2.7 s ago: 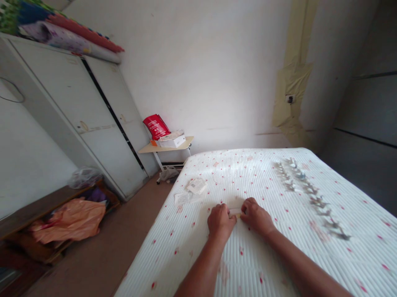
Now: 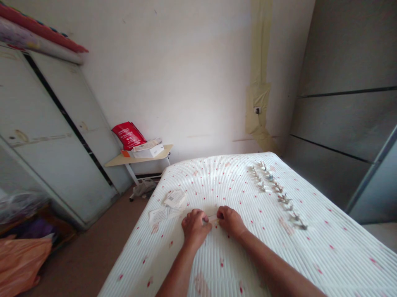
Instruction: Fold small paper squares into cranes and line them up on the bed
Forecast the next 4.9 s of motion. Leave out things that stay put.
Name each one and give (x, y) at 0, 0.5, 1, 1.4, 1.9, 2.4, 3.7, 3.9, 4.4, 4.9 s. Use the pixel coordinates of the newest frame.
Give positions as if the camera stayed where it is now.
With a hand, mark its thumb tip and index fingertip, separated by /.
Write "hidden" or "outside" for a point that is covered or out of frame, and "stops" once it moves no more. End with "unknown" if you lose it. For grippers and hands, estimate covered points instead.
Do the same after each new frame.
right hand: (224, 221)/(220, 220) (226, 220)/(220, 219) (228, 218)/(224, 218) (228, 220)/(224, 218) (229, 214)/(224, 208) (230, 219)/(223, 213) (225, 217)/(226, 219) (225, 218)/(224, 219) (225, 219)/(217, 218) (222, 220)/(219, 222)

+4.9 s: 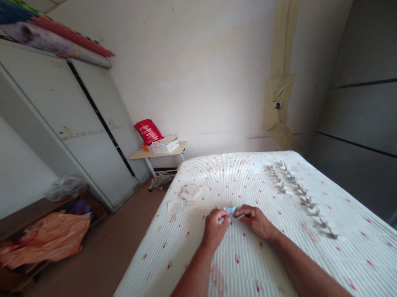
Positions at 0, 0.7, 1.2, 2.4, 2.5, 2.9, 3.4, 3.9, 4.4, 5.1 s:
left hand: (226, 220)/(229, 216) (227, 219)/(232, 218) (227, 219)/(231, 221) (225, 215)/(226, 217) (224, 216)/(226, 218) (221, 213)/(222, 215) (224, 217)/(225, 220) (225, 218)/(231, 216) (227, 220)/(234, 218) (228, 219)/(233, 223)
right hand: (238, 217)/(235, 219) (238, 219)/(233, 222) (239, 219)/(238, 210) (237, 220)/(238, 215) (237, 222)/(241, 219) (236, 222)/(237, 222) (237, 215)/(238, 218) (237, 214)/(237, 217) (237, 213)/(238, 216) (235, 218)/(236, 220)

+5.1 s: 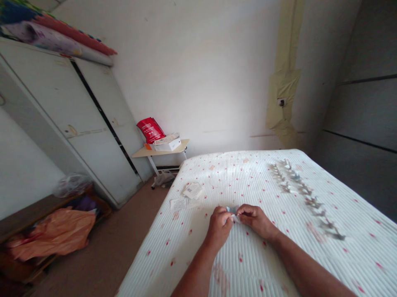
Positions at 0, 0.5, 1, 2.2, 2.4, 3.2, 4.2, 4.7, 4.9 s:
left hand: (231, 218)/(236, 222) (229, 218)/(230, 209) (231, 218)/(233, 219) stops
right hand: (239, 217)/(239, 219) (237, 217)/(236, 207) (236, 216)/(237, 209) (232, 216)/(235, 221) stops

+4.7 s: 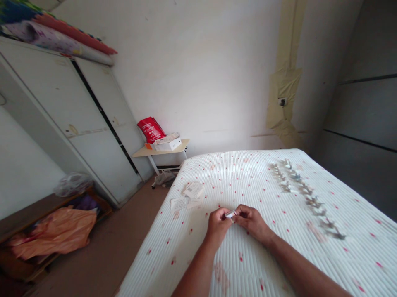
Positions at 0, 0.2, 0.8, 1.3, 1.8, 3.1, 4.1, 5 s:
small patterned origami paper: (231, 214) (232, 214) (233, 217) (233, 216) (233, 217) (233, 221) (233, 223) (231, 220)
right hand: (233, 216)/(236, 219) (234, 215)/(237, 219) (234, 214)/(239, 220) (235, 211)/(239, 218) (235, 214)/(239, 221) (236, 214)/(237, 214) (241, 220)/(238, 221) (238, 225)/(233, 231)

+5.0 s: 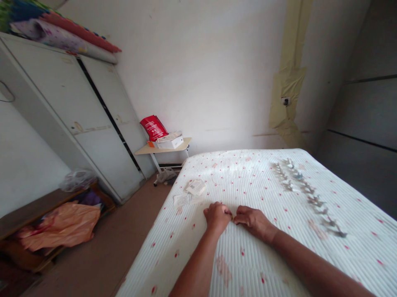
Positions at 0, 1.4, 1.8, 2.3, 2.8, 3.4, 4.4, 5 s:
small patterned origami paper: (233, 217) (236, 219) (237, 218) (237, 218) (236, 217) (240, 220) stops
left hand: (229, 216)/(230, 216) (237, 219)/(233, 217) (238, 219)/(233, 217) (238, 220)/(232, 216) (238, 219)/(232, 215) (233, 221)/(237, 226) (235, 225)/(236, 223) (236, 225)/(236, 222)
right hand: (239, 221)/(234, 228) (243, 213)/(242, 213) (244, 211)/(243, 212) (243, 208)/(241, 209) (242, 214)/(238, 213) (247, 222)/(244, 228) (248, 222)/(244, 222) (243, 215)/(243, 216)

